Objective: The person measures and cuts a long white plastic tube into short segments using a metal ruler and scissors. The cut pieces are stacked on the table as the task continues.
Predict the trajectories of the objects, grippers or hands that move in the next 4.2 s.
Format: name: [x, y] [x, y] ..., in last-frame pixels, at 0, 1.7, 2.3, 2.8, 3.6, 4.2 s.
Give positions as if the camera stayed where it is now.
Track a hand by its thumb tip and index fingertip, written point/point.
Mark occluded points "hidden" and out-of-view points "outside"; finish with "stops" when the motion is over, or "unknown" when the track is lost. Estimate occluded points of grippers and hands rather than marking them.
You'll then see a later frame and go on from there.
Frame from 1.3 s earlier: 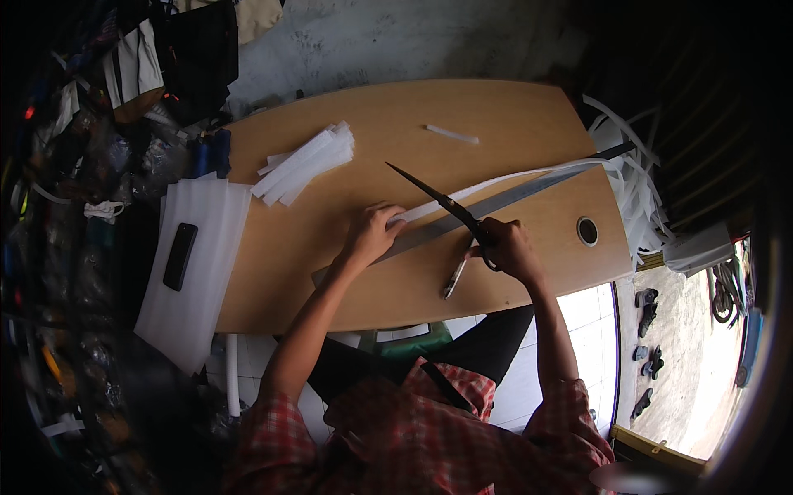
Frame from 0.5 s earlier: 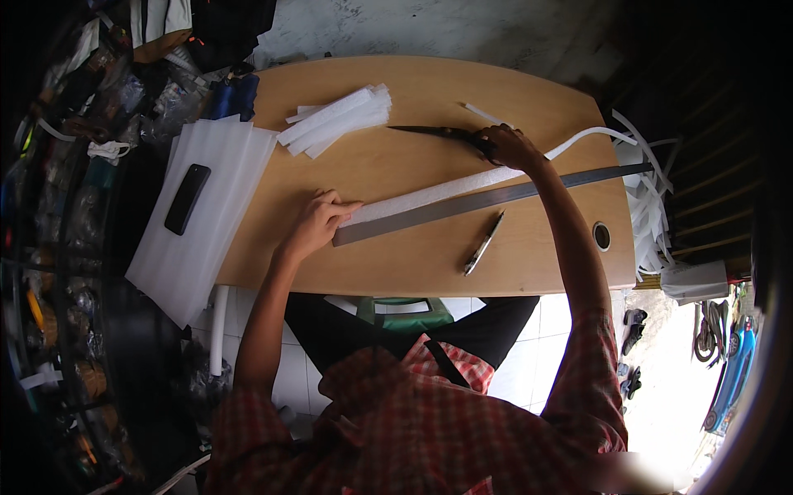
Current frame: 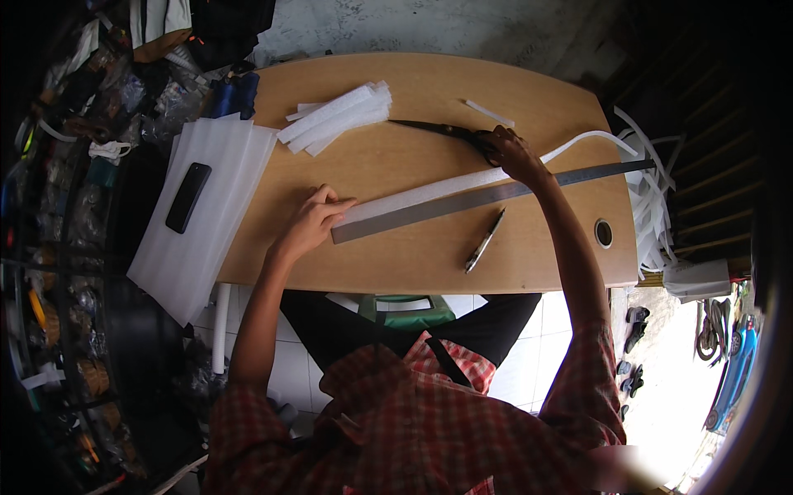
black scissors: [455, 131] [460, 133] [460, 133] [460, 133] [460, 133] [466, 116]
long white foam strip: [473, 181] [496, 182] [495, 177] [497, 176] [481, 181] [490, 172]
pen: [486, 239] [482, 202] [479, 201] [494, 199] [468, 221] [468, 221]
left hand: [338, 217]/[357, 198] [410, 224]/[422, 207] [412, 219]/[420, 206] [412, 220]/[425, 201] [419, 203]/[426, 191] [426, 184]/[420, 186]
right hand: [493, 152]/[480, 133] [444, 187]/[449, 197] [443, 185]/[448, 193] [454, 188]/[455, 193] [487, 185]/[481, 168] [487, 143]/[496, 132]

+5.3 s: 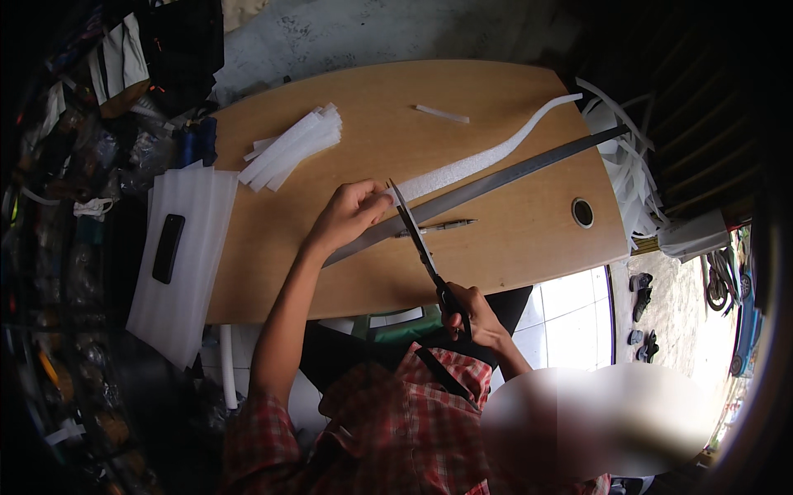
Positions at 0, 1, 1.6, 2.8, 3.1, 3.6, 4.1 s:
black scissors: [430, 266] [423, 278] [444, 208] [408, 139] stops
long white foam strip: [461, 170] [492, 170] [495, 168] [461, 168] [450, 182] [439, 188] [434, 190]
left hand: [390, 198]/[384, 211] [319, 149]/[320, 148] [392, 191]/[389, 191] [330, 233]/[335, 220] [320, 242]/[324, 229] [303, 251]/[313, 245] [302, 261]/[313, 252]
right hand: [452, 321]/[448, 313] [442, 324]/[446, 323] [459, 256]/[475, 243] [418, 194]/[414, 182] [412, 203]/[408, 194] [407, 213]/[398, 208] [401, 215]/[390, 213]

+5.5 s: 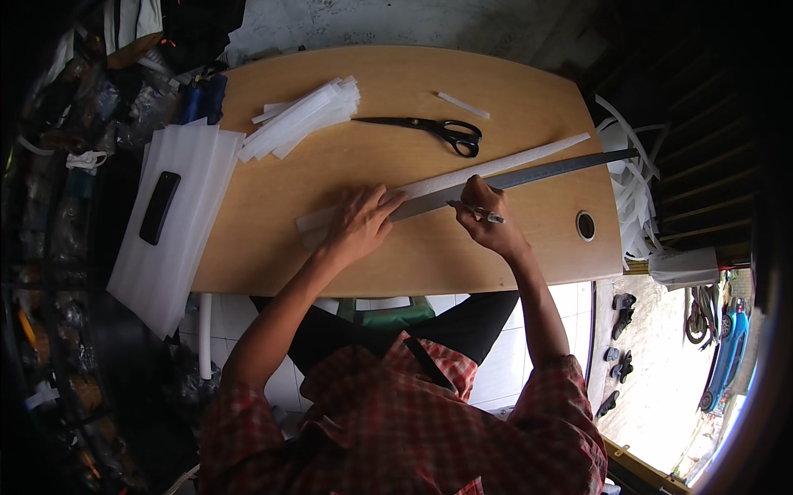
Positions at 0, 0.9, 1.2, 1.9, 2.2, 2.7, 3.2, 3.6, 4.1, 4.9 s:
black scissors: [426, 125] [426, 125] [426, 125] [426, 125] [426, 125] [426, 125] [425, 114] [486, 141] [441, 250] [434, 246]
long white foam strip: [452, 178] [453, 178] [454, 177] [455, 177] [451, 180] [447, 180] [447, 164] [429, 150] [431, 142] [478, 161]
pen: [477, 212] [460, 193] [457, 197] [460, 192] [456, 237] [443, 213] stops
left hand: [387, 222]/[400, 195] [381, 220]/[397, 201] [383, 223]/[397, 200] [382, 222]/[397, 200] [383, 223]/[400, 197] [398, 199]/[400, 187] [398, 181]/[391, 177] [394, 168]/[385, 180] [400, 150]/[391, 165] [401, 176]/[389, 190]
right hand: [455, 204]/[462, 203] [422, 180]/[432, 191] [421, 180]/[427, 190] [419, 185]/[424, 187] [448, 208]/[452, 203] [469, 174]/[457, 161] [463, 130]/[456, 117] [466, 195]/[492, 176] [453, 303]/[452, 293] [435, 293]/[443, 289]

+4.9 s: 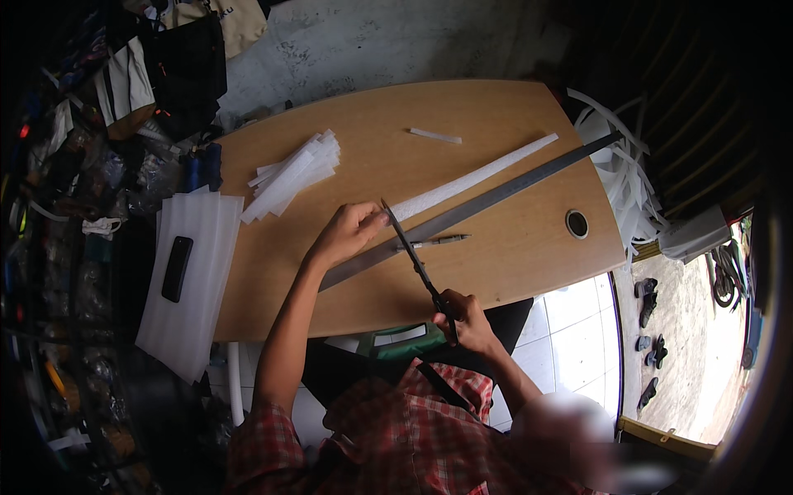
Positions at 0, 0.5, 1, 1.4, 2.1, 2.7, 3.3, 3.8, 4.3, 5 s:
black scissors: [424, 275] [425, 268] [425, 264] [426, 263] [431, 267] [412, 168] [397, 166] stops
long white foam strip: [452, 188] [474, 178] [474, 178] [474, 178] [474, 178] [460, 201] [452, 202] [459, 199] [430, 211] [413, 219]
pile of short white foam strips: [294, 174] [294, 174] [303, 169] [304, 163] [294, 168] stops
left hand: [384, 217]/[377, 231] [313, 164]/[312, 165] [313, 178]/[297, 138] [302, 183]/[299, 144] [351, 187]/[350, 157] [385, 230]/[388, 226] [377, 233]/[382, 227] [374, 241]/[385, 235] [343, 255]/[353, 251] [314, 272]/[323, 267]
right hand: [430, 318]/[442, 313] [438, 309]/[444, 309] [439, 308]/[443, 310] [439, 308]/[443, 310] [439, 303]/[447, 304] [440, 191]/[442, 170] [435, 179]/[421, 163] [429, 225]/[421, 218] [411, 248]/[397, 242] [407, 244]/[396, 245]

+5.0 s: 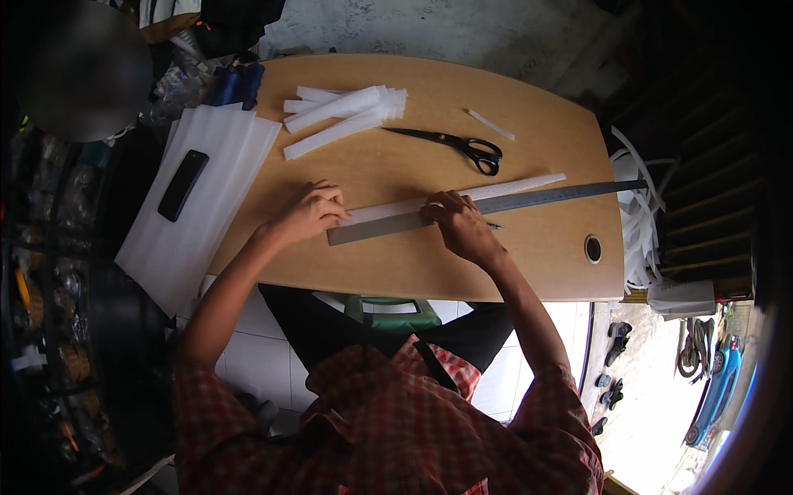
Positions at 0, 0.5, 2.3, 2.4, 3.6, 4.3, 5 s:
pen: [492, 225] hidden [483, 219] [482, 219] [479, 217] [482, 237] [462, 231]
left hand: [335, 221]/[347, 218] [328, 222]/[335, 221] [408, 226]/[421, 214] [408, 227]/[421, 215] [409, 220]/[421, 209] [409, 219]/[422, 205] [410, 210]/[419, 197]
right hand: [439, 218]/[427, 216] [447, 216]/[433, 213] [447, 200]/[454, 212] [447, 202]/[453, 213] [448, 196]/[452, 207] [469, 216]/[469, 213] [627, 475]/[509, 462]

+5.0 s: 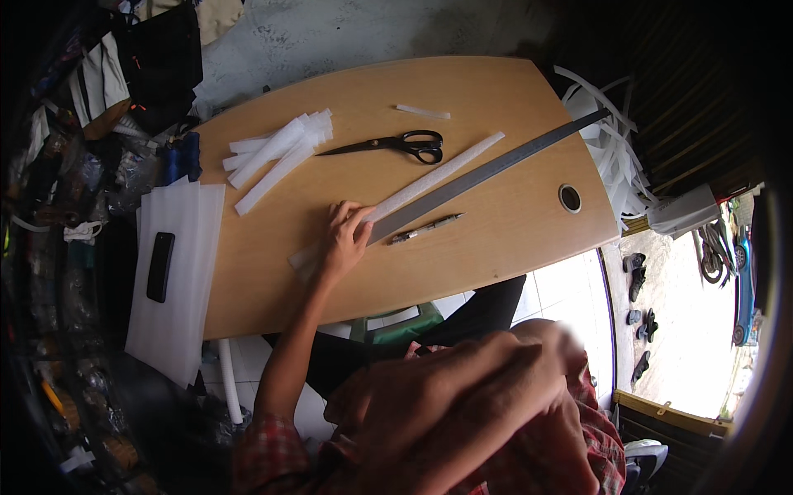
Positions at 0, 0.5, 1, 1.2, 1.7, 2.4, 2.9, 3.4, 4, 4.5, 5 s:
black scissors: [388, 144] [388, 144] [387, 145] [396, 142] [440, 203] [408, 250] [407, 250] [418, 245] [482, 154] [486, 118] [484, 112]
long white foam strip: [403, 197] [436, 171] [404, 198] [404, 199] [370, 156] [381, 160] [411, 162] [428, 155] [429, 151] [387, 198] [367, 220]
short white foam strip: hidden hidden hidden hidden hidden hidden hidden [300, 182] [269, 198] stops
left hand: [369, 224]/[373, 209] [366, 225]/[364, 207] [371, 224]/[371, 211] [371, 223]/[368, 211] [356, 178]/[349, 184] [352, 177]/[352, 188] [362, 189]/[361, 202] [319, 167]/[319, 175] [401, 191]/[397, 177] [332, 234]/[337, 216] [304, 253]/[319, 241]
right hand: outside [373, 196]/[304, 247] [424, 151]/[413, 139] [431, 153]/[432, 144] [482, 275]/[456, 247] [449, 321]/[436, 292] [421, 312]/[428, 293] [440, 301]/[436, 289] [477, 194]/[496, 196] [493, 135]/[502, 133] [490, 138]/[499, 134]

